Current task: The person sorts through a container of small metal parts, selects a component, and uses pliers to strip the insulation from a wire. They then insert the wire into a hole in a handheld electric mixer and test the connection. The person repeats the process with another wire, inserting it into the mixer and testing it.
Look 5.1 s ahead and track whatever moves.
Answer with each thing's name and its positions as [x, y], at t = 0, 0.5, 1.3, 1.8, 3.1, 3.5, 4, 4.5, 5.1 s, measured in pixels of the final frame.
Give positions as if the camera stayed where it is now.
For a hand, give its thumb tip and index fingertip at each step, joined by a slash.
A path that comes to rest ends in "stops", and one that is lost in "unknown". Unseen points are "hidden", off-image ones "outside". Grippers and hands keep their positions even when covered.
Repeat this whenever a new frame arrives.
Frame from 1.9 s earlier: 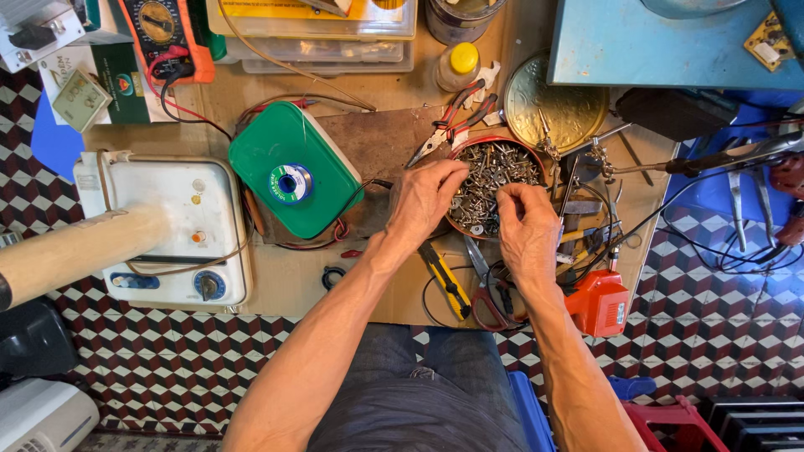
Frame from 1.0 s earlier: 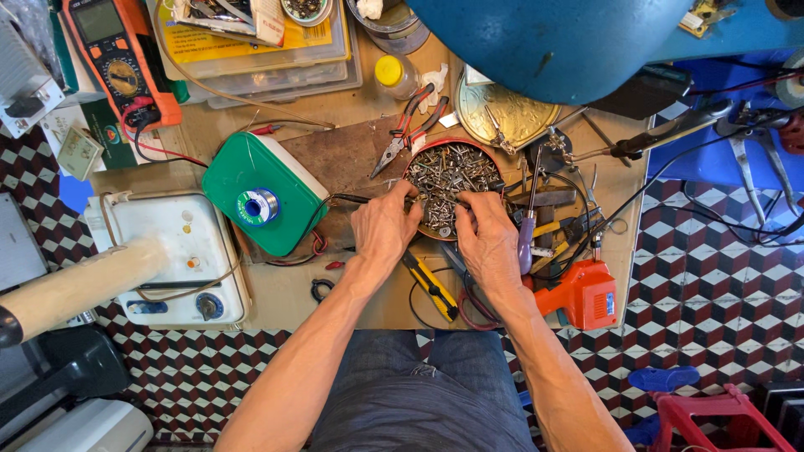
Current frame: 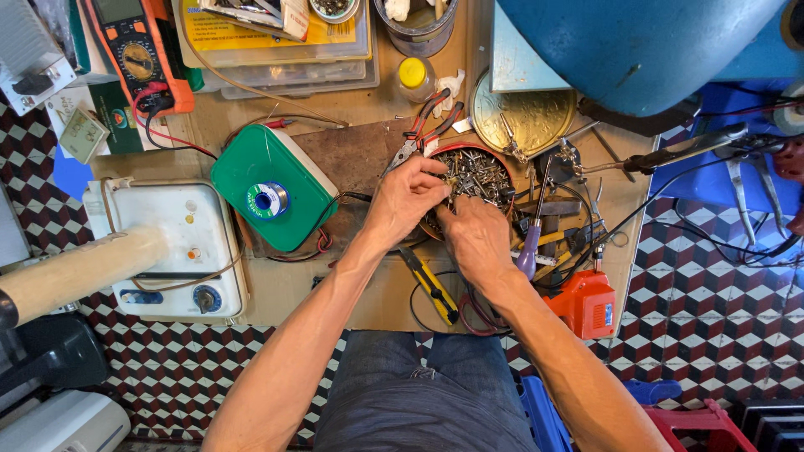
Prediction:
small brass fitting: [448, 181] [444, 190] [420, 192] [386, 204] [396, 214] [395, 217] [400, 228] [416, 231] [483, 255]
left hand: [446, 190]/[444, 171] [441, 199]/[445, 180] [407, 204]/[421, 183] [378, 216]/[388, 195] [396, 224]/[400, 207] [391, 223]/[398, 211] [396, 234]/[404, 223] [419, 244]/[416, 216] [453, 228]/[466, 204]
right hand: [452, 223]/[448, 213] [470, 214]/[470, 199] [455, 209]/[455, 200] [439, 230]/[437, 221] [446, 205]/[448, 201] [453, 191]/[451, 171] [468, 247]/[454, 233] [463, 220]/[452, 225] [491, 261]/[484, 254]

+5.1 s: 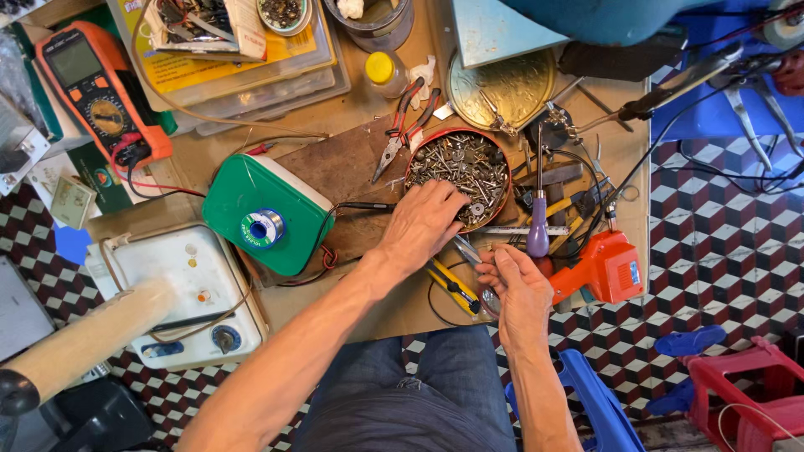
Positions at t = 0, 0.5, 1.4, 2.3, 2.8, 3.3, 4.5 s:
left hand: [458, 227]/[467, 200] [440, 204]/[454, 187] [463, 225]/[452, 220] [466, 211]/[470, 209] [464, 230]/[474, 208] [446, 218]/[442, 216] [474, 219]/[481, 219]
right hand: [503, 253]/[494, 247] [493, 240]/[491, 229] [497, 242]/[493, 229] [492, 247]/[491, 225] [496, 246]/[497, 224] [498, 249]/[497, 226] [500, 257]/[501, 237]

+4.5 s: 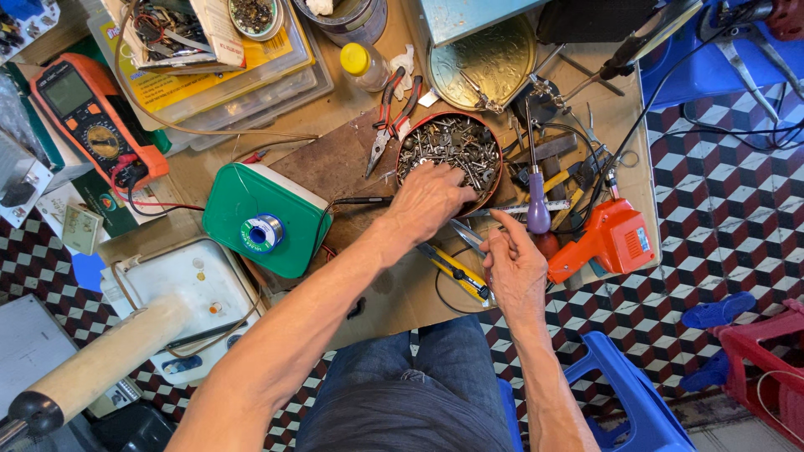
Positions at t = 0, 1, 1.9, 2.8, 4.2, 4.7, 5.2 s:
left hand: [463, 201]/[470, 199] [423, 206]/[426, 207] [454, 198]/[446, 197] [415, 191]/[428, 201] [473, 170]/[472, 131] [432, 174]/[406, 138] [440, 157]/[434, 128]
right hand: [492, 235]/[491, 215] [491, 237]/[490, 217] [488, 238]/[487, 218] [505, 209]/[494, 200] [483, 202]/[490, 185] [465, 175]/[476, 143] [464, 160]/[469, 147]

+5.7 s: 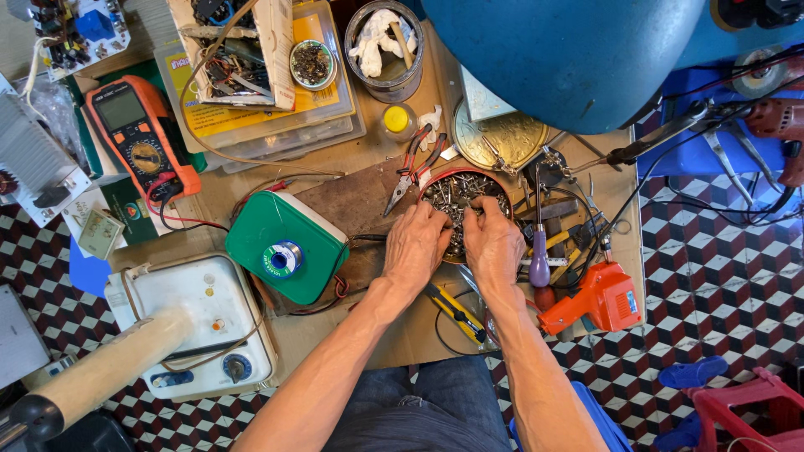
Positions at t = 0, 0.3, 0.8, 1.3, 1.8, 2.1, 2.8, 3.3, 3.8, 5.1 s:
small brass fitting: hidden hidden hidden [487, 252] [475, 322] [453, 314] [517, 293] [514, 275] [503, 265] hidden
left hand: [448, 235]/[445, 226] [453, 221]/[450, 201] [445, 218]/[448, 214] [460, 265]/[475, 246] [448, 333]/[464, 303] [443, 345]/[456, 305] [506, 322]/[513, 288] [492, 287]/[505, 261] [476, 272]/[491, 269] [426, 216]/[422, 184]
right hand: [468, 211]/[475, 208] [472, 219]/[474, 220] [472, 236]/[469, 237] [509, 248]/[492, 247] [507, 332]/[482, 314] [480, 324]/[473, 297] [527, 292]/[512, 261] [536, 287]/[517, 260] [533, 278]/[518, 253] [503, 242]/[503, 209]

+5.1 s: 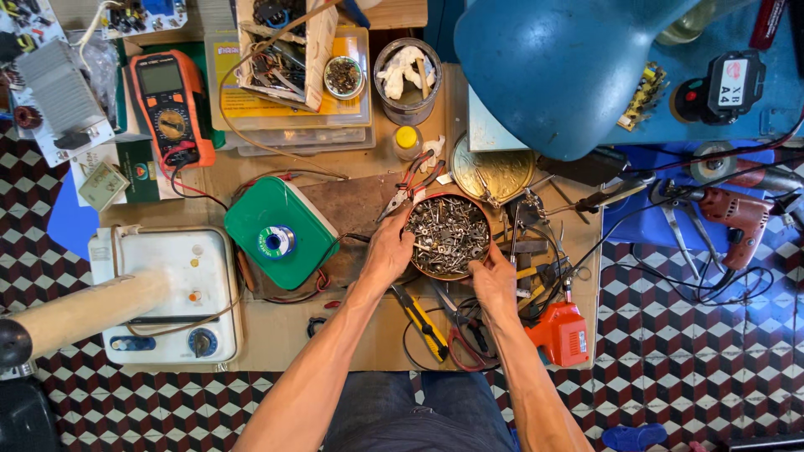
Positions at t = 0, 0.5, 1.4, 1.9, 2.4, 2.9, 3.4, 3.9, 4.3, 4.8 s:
round red tin of screws: [446, 234] [450, 225] [441, 214] [431, 226] [427, 229] [427, 232] [429, 232] [431, 233] [434, 234] [456, 237]
small silver washer: hidden hidden hidden [439, 233] [435, 236] [437, 238] [437, 238] [438, 240] [393, 232] [388, 233]
left hand: [408, 229]/[409, 201] [420, 240]/[398, 193] [371, 225]/[380, 189] [385, 220]/[381, 199] [396, 239]/[378, 204] [399, 234]/[381, 207] [401, 237]/[376, 208] [396, 239]/[395, 228] [389, 237]/[387, 236] [382, 238]/[384, 240]
right hand: [471, 264]/[476, 236] [480, 260]/[483, 215] [484, 251]/[502, 192] [466, 258]/[474, 206] [459, 260]/[466, 210] [460, 263]/[468, 215] [461, 262]/[472, 214] [462, 265]/[471, 217] [463, 261]/[469, 222] [477, 272]/[487, 237]

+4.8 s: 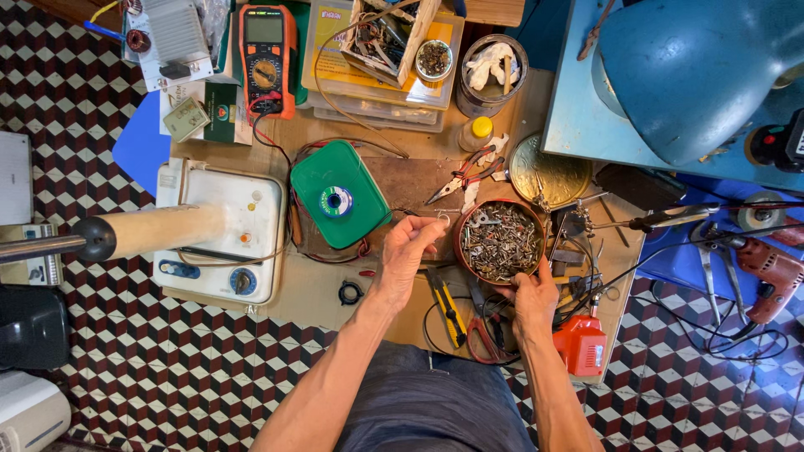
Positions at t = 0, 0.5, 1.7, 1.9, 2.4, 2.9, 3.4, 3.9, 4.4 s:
small brass fitting: hidden [483, 266] hidden hidden [487, 279] [480, 289] [491, 284] [502, 283] [506, 282]
small silver washer: [446, 222] [482, 256] [498, 283] [498, 287] [486, 277] [482, 286] [489, 281] [501, 282] [505, 280]
left hand: [441, 225]/[440, 228] [470, 255]/[466, 252] [491, 284]/[486, 281] [488, 291]/[483, 294] [482, 283]/[478, 278] [474, 281]/[476, 284] [467, 268]/[485, 274] [487, 286]/[489, 277] [494, 285]/[496, 280]
right hand: [516, 279]/[531, 248] [497, 262]/[493, 254] [504, 289]/[505, 280] [505, 290]/[508, 282] [490, 284]/[484, 285] [492, 290]/[479, 292] [503, 289]/[491, 292] [505, 295]/[506, 276] [511, 291]/[515, 285]

